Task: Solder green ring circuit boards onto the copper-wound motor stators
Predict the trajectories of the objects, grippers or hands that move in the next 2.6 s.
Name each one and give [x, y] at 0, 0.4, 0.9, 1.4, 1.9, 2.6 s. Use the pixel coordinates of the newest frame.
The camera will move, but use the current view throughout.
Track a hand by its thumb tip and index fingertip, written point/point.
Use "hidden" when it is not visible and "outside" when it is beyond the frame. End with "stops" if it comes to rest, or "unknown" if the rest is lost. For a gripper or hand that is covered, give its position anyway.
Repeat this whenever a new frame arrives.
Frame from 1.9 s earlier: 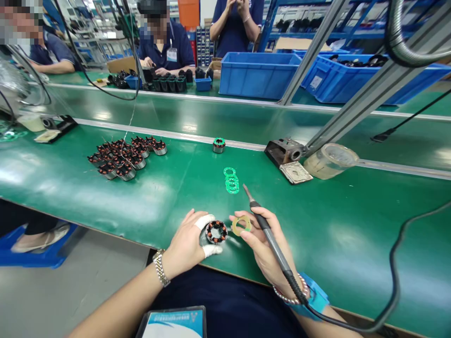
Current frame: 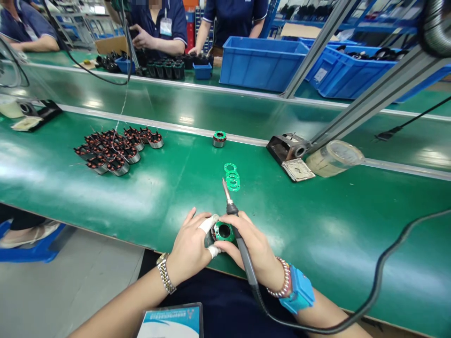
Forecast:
corded soldering iron: [240, 238] [277, 255] [260, 261] [252, 247] [239, 240] [244, 234]
left hand: [215, 238]/[220, 216] [226, 247]/[221, 212] [225, 238]/[219, 217] [208, 237]/[215, 220] [198, 223]/[202, 220] [220, 231]/[219, 234]
right hand: [219, 238]/[220, 220] [251, 245]/[251, 234] [243, 252]/[239, 239] [231, 249]/[235, 225] [228, 241]/[222, 228] [231, 228]/[222, 219]

